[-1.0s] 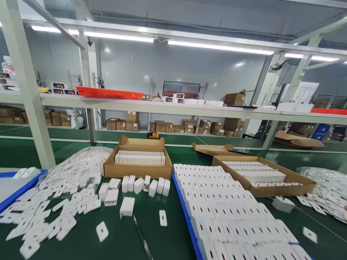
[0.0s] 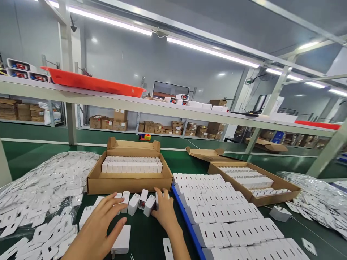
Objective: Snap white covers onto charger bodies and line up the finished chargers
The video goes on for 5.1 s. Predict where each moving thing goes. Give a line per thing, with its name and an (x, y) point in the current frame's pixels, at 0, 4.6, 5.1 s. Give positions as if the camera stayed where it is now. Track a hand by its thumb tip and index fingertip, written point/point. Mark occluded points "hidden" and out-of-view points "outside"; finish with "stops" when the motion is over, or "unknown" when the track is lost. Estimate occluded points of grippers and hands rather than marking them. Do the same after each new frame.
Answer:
right hand: (158, 214)/(155, 189) (295, 212)/(286, 191) (204, 228)/(194, 203)

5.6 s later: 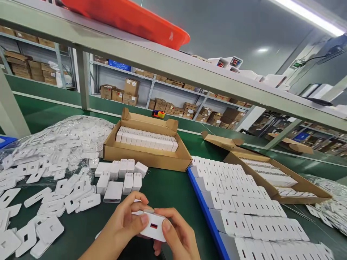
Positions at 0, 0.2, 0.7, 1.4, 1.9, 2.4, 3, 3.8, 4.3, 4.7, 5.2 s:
white charger body: (149, 226) (147, 220) (147, 219) (152, 233) (151, 228) (149, 224) (148, 227) (144, 223) (141, 225) (145, 247) (148, 235)
white slotted charger cover: (153, 226) (151, 218) (151, 222) (155, 235) (151, 228) (150, 224) (149, 228) (145, 223) (142, 226) (145, 250) (149, 247)
black tweezers: hidden hidden hidden hidden hidden (190, 247) outside (162, 239) (169, 233) (166, 236) (162, 241)
left hand: (151, 212)/(148, 207) (151, 203)/(143, 209) (150, 210)/(148, 208) (160, 241)/(163, 230) (150, 213)/(160, 222) (149, 213)/(159, 215) (147, 219)/(158, 211) (145, 212)/(152, 212) (144, 210)/(156, 213) (148, 244)/(164, 243) (142, 243)/(153, 215)

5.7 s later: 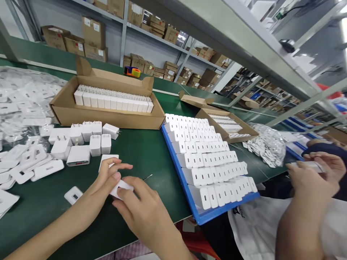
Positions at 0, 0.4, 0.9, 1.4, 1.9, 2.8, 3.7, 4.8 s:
white charger body: (121, 189) (142, 149) (156, 128) (154, 128) (148, 125) stops
white charger body: (108, 162) (108, 162) (108, 161) (108, 165) (89, 176) (86, 155) (92, 153) (102, 170)
white slotted charger cover: (125, 192) (149, 149) (161, 128) (160, 127) (156, 126) stops
white slotted charger cover: (73, 195) (73, 195) (73, 195) (73, 195) (73, 195) hidden (93, 203) (105, 170)
left hand: (119, 166)/(119, 163) (116, 156)/(121, 158) (109, 166)/(116, 163) (106, 161)/(114, 151) (92, 144)/(100, 152) (108, 161)/(97, 146) (109, 160)/(110, 146) (113, 166)/(118, 168)
right hand: (117, 197)/(115, 194) (150, 149)/(149, 150) (156, 127)/(159, 127) (157, 129)/(159, 125) (97, 184)/(102, 158) (87, 192)/(78, 183) (95, 210)/(91, 193) (119, 177)/(106, 167)

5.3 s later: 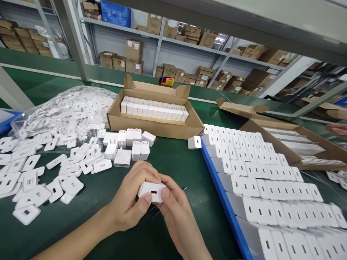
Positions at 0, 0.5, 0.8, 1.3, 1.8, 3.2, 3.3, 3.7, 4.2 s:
white charger body: (152, 191) (153, 190) (159, 180) (153, 181) (163, 176) (188, 141) (188, 140) (189, 140) (190, 143)
white slotted charger cover: (153, 193) (154, 192) (159, 180) (155, 174) (168, 186) hidden hidden hidden hidden
left hand: (153, 190)/(163, 188) (153, 188)/(162, 181) (158, 172)/(157, 171) (154, 168)/(149, 175) (157, 186)/(156, 194) (149, 174)/(156, 176) stops
right hand: (159, 185)/(150, 177) (161, 184)/(154, 180) (164, 173)/(158, 174) (162, 180)/(157, 181) (163, 183)/(170, 188) (183, 141)/(186, 141) (183, 141)/(186, 141) (186, 141)/(189, 142) (193, 143)/(195, 141)

